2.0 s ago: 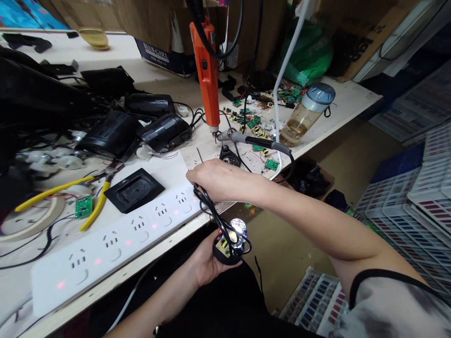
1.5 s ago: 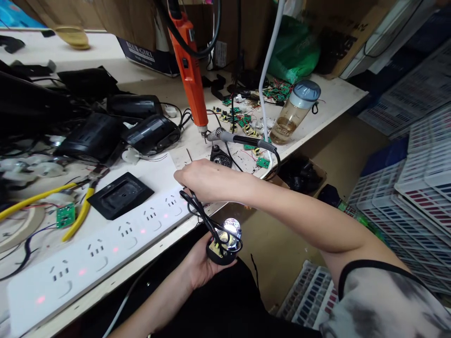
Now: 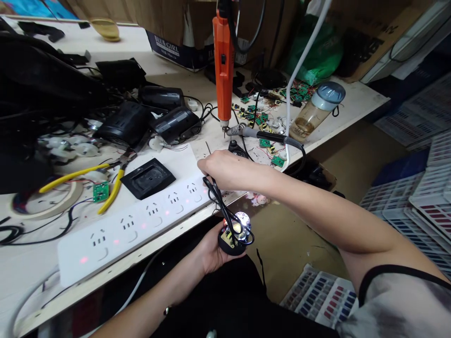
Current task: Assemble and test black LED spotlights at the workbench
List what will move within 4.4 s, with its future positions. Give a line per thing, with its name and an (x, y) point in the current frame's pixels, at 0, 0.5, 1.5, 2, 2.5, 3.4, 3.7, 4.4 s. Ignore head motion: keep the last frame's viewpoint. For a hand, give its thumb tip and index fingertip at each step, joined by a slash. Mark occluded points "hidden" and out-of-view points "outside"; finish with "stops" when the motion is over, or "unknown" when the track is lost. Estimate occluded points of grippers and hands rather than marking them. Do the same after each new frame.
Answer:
black spotlight housing: (233, 240) (233, 241) (179, 261) outside outside (77, 212) (53, 212) (64, 207)
black power cord with plug: (219, 200) (219, 199) (214, 205) (112, 190) (40, 249) outside stops
round white LED module with wired driver board: (241, 224) (241, 224) (191, 254) outside outside (86, 211) (100, 182) (154, 180)
left hand: (229, 221)/(241, 230) (228, 221)/(243, 230) (162, 228)/(179, 249) outside outside (15, 196)/(50, 197) outside/(23, 194) (2, 187)/(31, 183)
right hand: (213, 175)/(208, 176) (213, 174)/(206, 177) (198, 156)/(204, 162) (94, 133)/(101, 140) (20, 179)/(14, 191) (48, 199)/(55, 210) (73, 175)/(66, 184) (158, 177)/(153, 187)

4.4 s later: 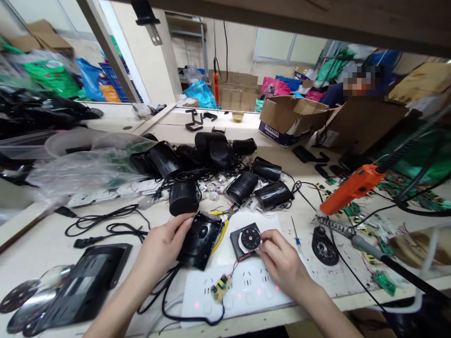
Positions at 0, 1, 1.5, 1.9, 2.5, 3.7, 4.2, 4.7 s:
orange electric screwdriver: (351, 189) (345, 188) (333, 186) (336, 199) (330, 217) hidden (289, 212) (307, 207)
left hand: (193, 220)/(195, 216) (342, 292)/(348, 277) (332, 279)/(339, 277) (263, 253)/(262, 235) (256, 255)/(257, 233) (253, 248)/(252, 242) (255, 253)/(255, 238) (259, 249)/(256, 235)
right hand: (265, 247)/(260, 256) (330, 194)/(343, 190) (319, 191)/(333, 190) (322, 205)/(334, 191) (425, 240)/(288, 200) unknown

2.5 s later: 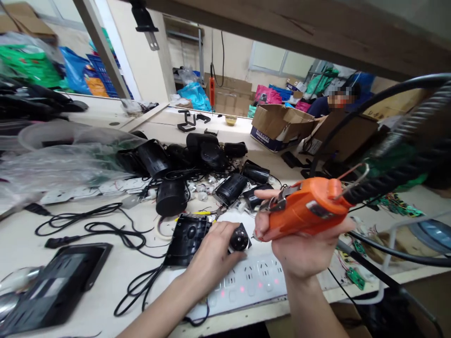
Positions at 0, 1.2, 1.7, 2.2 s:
orange electric screwdriver: (302, 210) hidden (269, 208) (284, 203)
left hand: (241, 254)/(243, 233) (239, 248)/(238, 241) (241, 252)/(241, 237) (245, 248)/(242, 235)

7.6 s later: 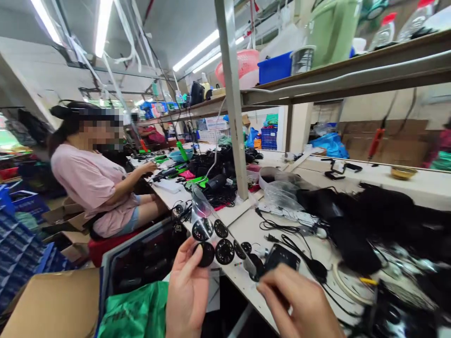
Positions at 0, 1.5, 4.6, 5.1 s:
black perforated pattern disc: (204, 253) (257, 263) (358, 293) outside
clear plastic sheet of black discs: (218, 237) (228, 226) (247, 246) (247, 246)
left hand: (198, 245)/(193, 237) (265, 288)/(258, 283) (318, 286)/(313, 268) outside
right hand: (265, 287)/(262, 298) (269, 277)/(261, 288) (375, 293)/(377, 320) outside

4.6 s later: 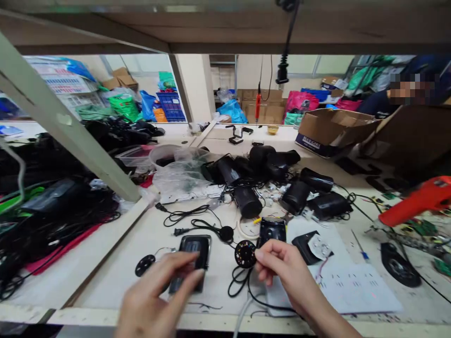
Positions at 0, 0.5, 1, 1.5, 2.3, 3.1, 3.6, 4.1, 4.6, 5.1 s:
orange electric screwdriver: (417, 201) (417, 201) (417, 201) (407, 199) outside hidden hidden hidden (423, 195) (411, 198)
black perforated pattern disc: (245, 253) (304, 276) (297, 262) (294, 247) hidden (324, 240) (324, 242) stops
left hand: (213, 277)/(209, 258) (301, 289)/(303, 259) (306, 280)/(291, 250) (303, 248)/(288, 244) (334, 258)/(317, 254) (331, 251)/(323, 230) (324, 250)/(328, 232) (324, 252)/(326, 234) (326, 254)/(324, 232) (326, 255)/(324, 232)
right hand: (253, 250)/(258, 263) (316, 272)/(315, 287) (399, 239)/(405, 230) (379, 200)/(407, 184) outside/(401, 204) unknown

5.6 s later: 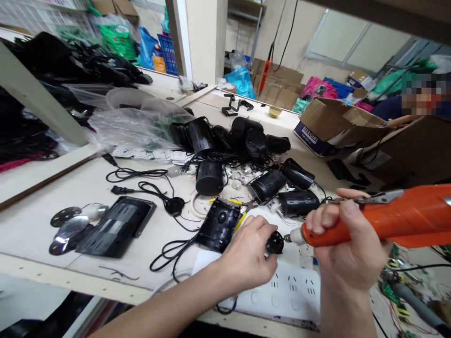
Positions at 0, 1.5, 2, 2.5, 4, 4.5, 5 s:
orange electric screwdriver: (384, 218) (381, 230) (378, 229) (372, 231) (370, 228) (369, 221) (383, 226)
left hand: (271, 256)/(281, 233) (271, 257)/(279, 236) (270, 258)/(280, 237) (270, 258)/(280, 241) (272, 259)/(281, 243) (274, 258)/(273, 241) (274, 254)/(276, 238)
right hand: (344, 201)/(342, 193) (328, 209)/(333, 200) (322, 209)/(330, 198) (314, 212)/(322, 203) (305, 210)/(315, 206) (298, 208)/(307, 201) (294, 214)/(303, 204)

